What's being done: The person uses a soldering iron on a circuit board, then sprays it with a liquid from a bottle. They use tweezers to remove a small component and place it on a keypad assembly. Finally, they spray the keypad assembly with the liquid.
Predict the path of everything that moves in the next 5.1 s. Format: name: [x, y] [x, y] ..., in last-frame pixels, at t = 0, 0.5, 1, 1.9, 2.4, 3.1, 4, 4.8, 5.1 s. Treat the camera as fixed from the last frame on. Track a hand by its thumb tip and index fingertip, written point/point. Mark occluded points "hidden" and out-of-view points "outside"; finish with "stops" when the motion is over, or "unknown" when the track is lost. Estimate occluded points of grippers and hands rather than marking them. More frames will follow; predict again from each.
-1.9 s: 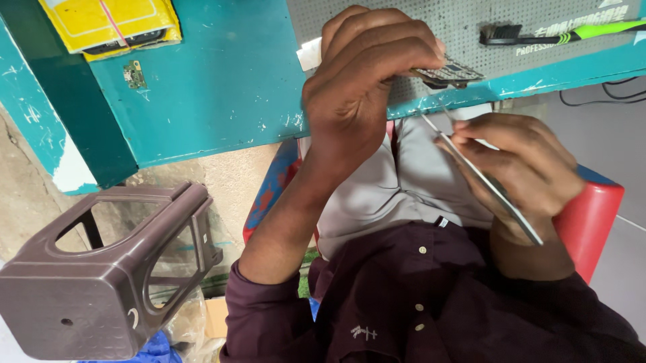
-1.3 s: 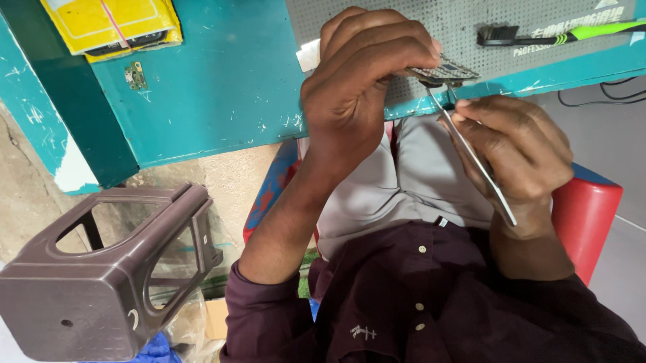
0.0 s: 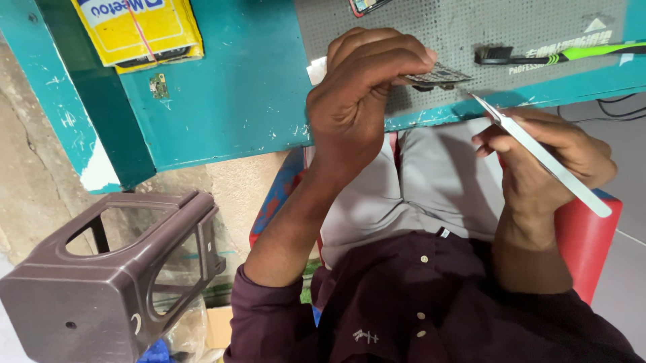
blue phone circuit board with screen: [428, 75] [429, 77] [429, 77] [346, 50] [350, 49] [428, 106] [389, 38] [398, 40] [399, 40]
metal tweezers: [541, 155] [546, 169] [525, 171] [579, 11] hidden hidden outside stops
white keypad dome sheet: [442, 75] [445, 77] [444, 77] hidden hidden [394, 138] [407, 69] [413, 70] [412, 70]
left hand: [409, 61]/[423, 59] [407, 62]/[424, 62] [407, 65]/[422, 65] [325, 46]/[334, 7] [328, 42]/[348, 7] [363, 82]/[414, 44] [361, 60]/[384, 19] [371, 60]/[392, 8] [372, 62]/[394, 6]
right hand: [501, 133]/[514, 115] [527, 151]/[544, 115] [490, 148]/[500, 131] [591, 14]/[594, 8] [483, 54]/[491, 18] [434, 89]/[418, 58] [408, 119]/[438, 69] [403, 115]/[415, 90] [405, 108]/[412, 87]

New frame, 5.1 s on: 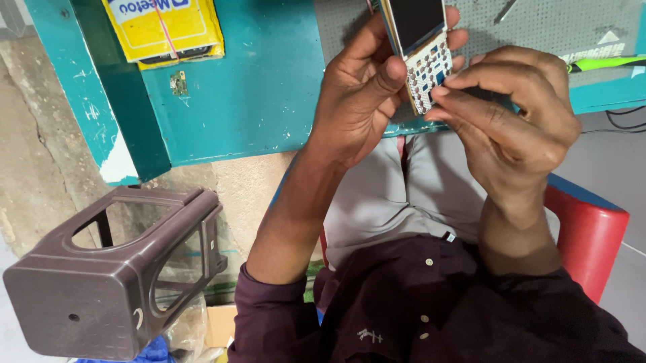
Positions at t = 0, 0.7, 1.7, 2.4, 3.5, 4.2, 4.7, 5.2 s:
blue phone circuit board with screen: [421, 45] [423, 31] [370, 15] [377, 16] [386, 11] stops
white keypad dome sheet: [429, 75] [432, 73] [443, 96] stops
left hand: [395, 66]/[417, 12] [397, 59]/[426, 19] [343, 46]/[373, 2] [354, 49]/[380, 4] [361, 47]/[393, 6] [359, 50]/[391, 6] [362, 49]/outside [365, 48]/outside
right hand: [425, 111]/[434, 91] [460, 68]/[480, 69] [547, 280]/[576, 250] [425, 170]/[440, 148] [426, 164]/[448, 143] [420, 178]/[448, 158] [448, 238]/[480, 208] outside

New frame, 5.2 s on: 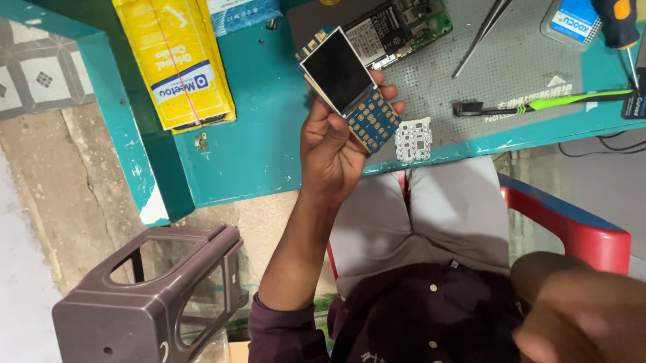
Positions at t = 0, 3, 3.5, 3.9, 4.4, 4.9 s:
clear spray bottle: hidden hidden [509, 265] [441, 214] [418, 209] [418, 212]
left hand: [334, 117]/[356, 80] [331, 102]/[358, 64] [333, 107]/[357, 69] [343, 113]/[364, 69] stops

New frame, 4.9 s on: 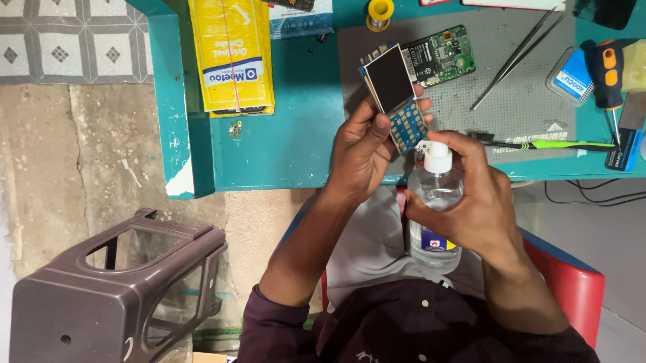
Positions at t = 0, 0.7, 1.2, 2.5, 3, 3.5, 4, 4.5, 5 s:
blue phone circuit board with screen: [396, 99] [394, 101] [398, 100] [395, 102] [394, 101] [393, 101] [395, 103] [404, 105] [414, 114]
clear spray bottle: [436, 210] [437, 207] [436, 208] [543, 26] outside outside outside stops
green and black toothbrush: [538, 144] [538, 144] [538, 144] [538, 144] [538, 144] [538, 144] [538, 145] [546, 157] [506, 155]
left hand: [382, 117]/[402, 86] [373, 109]/[401, 86] [370, 105]/[405, 88] [371, 110]/[400, 87] [372, 108]/[400, 87] [372, 108]/[398, 86] [374, 111]/[400, 88] [386, 111]/[408, 85] [393, 122]/[422, 102]
right hand: [402, 195]/[439, 132] [408, 188]/[441, 123] [405, 186]/[440, 123] [567, 22]/outside unknown

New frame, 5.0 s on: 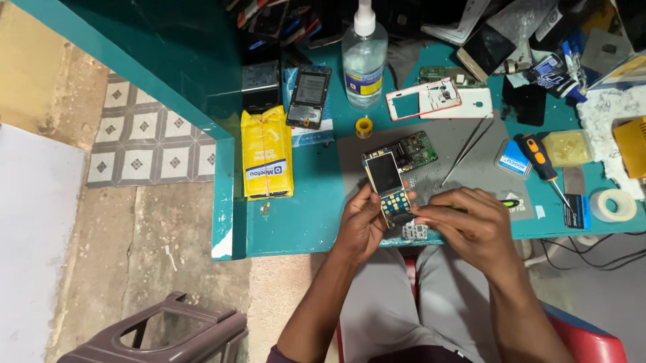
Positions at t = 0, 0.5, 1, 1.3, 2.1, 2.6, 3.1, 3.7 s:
green and black toothbrush: [454, 212] [449, 200] [439, 209] [441, 204] [438, 203] [441, 194] [458, 190] [455, 197]
right hand: [425, 223]/[418, 209] [421, 210]/[409, 201] [420, 215]/[408, 211] [424, 210]/[410, 206] [420, 208]/[410, 205] [426, 196]/[415, 197] [436, 198]/[428, 198] [432, 207]/[421, 208]

